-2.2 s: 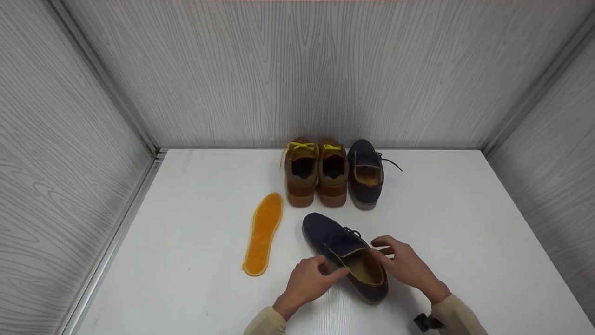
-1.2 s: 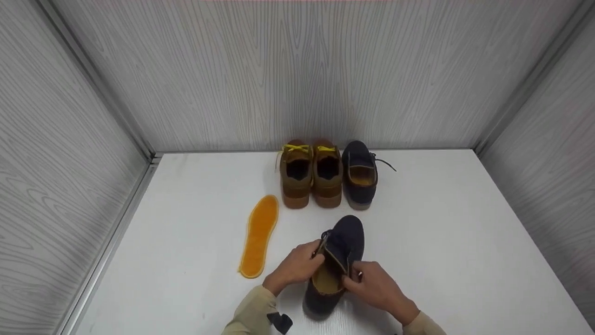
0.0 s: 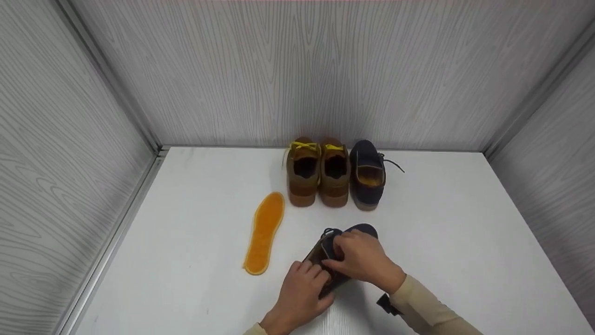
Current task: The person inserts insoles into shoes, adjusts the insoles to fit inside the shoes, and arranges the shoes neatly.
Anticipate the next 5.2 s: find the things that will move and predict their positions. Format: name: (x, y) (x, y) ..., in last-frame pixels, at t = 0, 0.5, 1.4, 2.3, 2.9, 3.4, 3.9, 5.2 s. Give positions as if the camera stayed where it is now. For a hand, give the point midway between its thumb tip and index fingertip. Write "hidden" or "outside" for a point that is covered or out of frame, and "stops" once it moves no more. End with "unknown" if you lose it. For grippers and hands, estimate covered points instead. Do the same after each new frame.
orange insole: (264, 233) (264, 233) (264, 233) (264, 233) (265, 230) (264, 229) (259, 224) (305, 244)
left hand: (328, 280) (326, 280) (322, 278) (282, 232) (257, 227) (260, 228) (253, 226) (290, 239)
right hand: (329, 253) (333, 244) (354, 225) (361, 224) (354, 242) stops

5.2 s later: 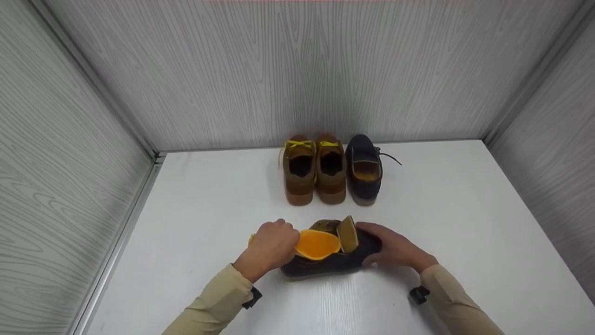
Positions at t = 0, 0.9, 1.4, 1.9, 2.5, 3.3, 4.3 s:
orange insole: (301, 244) (324, 244) hidden hidden (322, 249) stops
left hand: (286, 239) (310, 244) (332, 241) (328, 242) (304, 252) (301, 243) (309, 240)

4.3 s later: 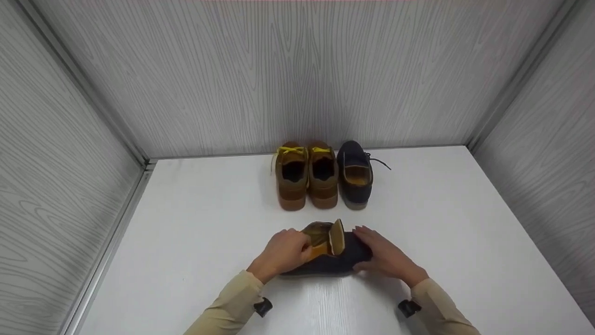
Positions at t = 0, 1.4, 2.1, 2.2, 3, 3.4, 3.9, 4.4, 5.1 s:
navy blue loafer: (324, 254) (327, 259) (337, 261) (337, 261) (336, 261) (336, 262) (335, 262) (335, 262) (364, 252)
orange insole: (318, 250) (322, 265) (339, 269) (339, 268) (341, 276) (340, 278) (340, 277) (339, 277) (370, 269)
left hand: (303, 244) (305, 254) (319, 229) (320, 229) (323, 246) (324, 249) (317, 248) (321, 277) (354, 264)
right hand: (350, 242) (335, 257) (340, 232) (338, 232) (340, 243) (340, 247) (338, 242) (345, 262) (378, 257)

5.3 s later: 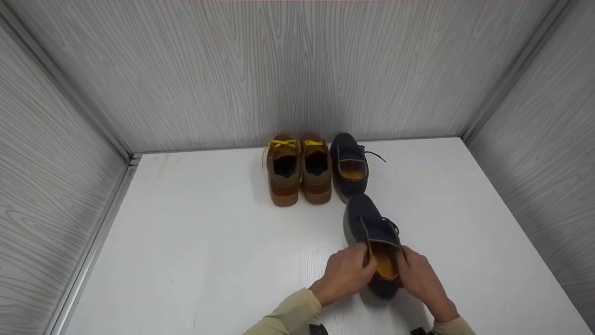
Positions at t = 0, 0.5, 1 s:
navy blue loafer: (373, 244) (400, 222) (392, 178)
orange insole: (382, 262) (410, 241) (399, 193)
left hand: (366, 256) (395, 240) (391, 208)
right hand: (389, 247) (416, 227) (407, 183)

